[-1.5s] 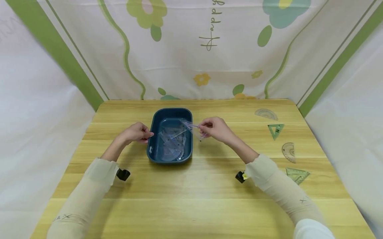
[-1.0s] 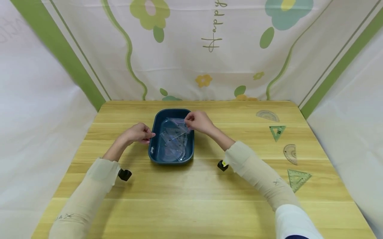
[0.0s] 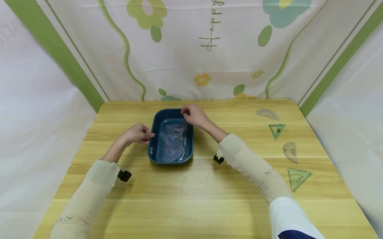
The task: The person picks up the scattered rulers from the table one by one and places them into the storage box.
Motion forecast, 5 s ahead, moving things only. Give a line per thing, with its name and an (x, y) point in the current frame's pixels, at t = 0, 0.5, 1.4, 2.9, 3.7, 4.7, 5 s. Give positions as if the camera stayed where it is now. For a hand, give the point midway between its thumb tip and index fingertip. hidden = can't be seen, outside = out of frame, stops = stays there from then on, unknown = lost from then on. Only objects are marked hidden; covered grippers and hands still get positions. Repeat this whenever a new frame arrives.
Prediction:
small teal triangle ruler: (276, 130) (276, 130) (276, 130) (278, 130) (278, 133) (253, 134) (243, 136)
right hand: (181, 114) (200, 120) (236, 126) (278, 131) (280, 128) (256, 130) (246, 133)

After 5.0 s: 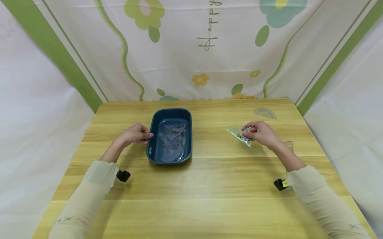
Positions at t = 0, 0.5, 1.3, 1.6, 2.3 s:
small teal triangle ruler: (241, 135) (225, 139) (197, 140) (187, 141) (171, 149)
right hand: (244, 132) (226, 136) (195, 137) (185, 136) (169, 145)

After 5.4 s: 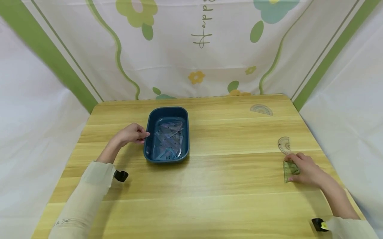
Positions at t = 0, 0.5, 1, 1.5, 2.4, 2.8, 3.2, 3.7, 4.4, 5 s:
large yellow-green triangle ruler: (291, 170) (290, 167) (290, 167) (290, 167) (290, 170) (287, 172) (276, 167) (265, 160) (240, 155) (220, 151)
right hand: (288, 172) (288, 170) (290, 170) (291, 168) (294, 172) (294, 175) (284, 169) (272, 163) (246, 157) (224, 152)

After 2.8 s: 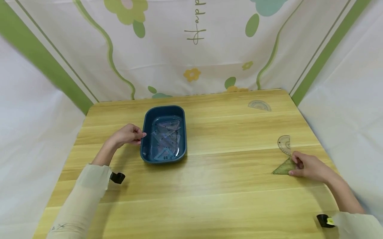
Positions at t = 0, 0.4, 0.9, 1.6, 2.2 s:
large yellow-green triangle ruler: (286, 168) (275, 163) (264, 156) (238, 150) (216, 146)
right hand: (295, 171) (284, 165) (272, 159) (245, 154) (222, 149)

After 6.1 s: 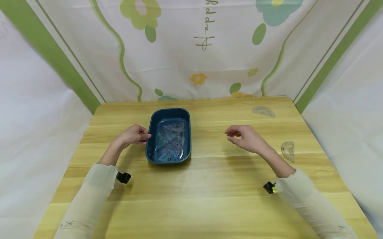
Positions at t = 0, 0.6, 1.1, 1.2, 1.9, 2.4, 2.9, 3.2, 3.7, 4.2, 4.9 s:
clear protractor with dark markings: (288, 151) (288, 151) (288, 151) (289, 149) (286, 144) (285, 142) (269, 143) (253, 142) (233, 141) (212, 138) (187, 134)
right hand: (227, 137) (264, 150) (288, 151) (292, 150) (290, 150) (287, 145) (269, 143) (256, 141) (233, 141) (213, 140) (187, 129)

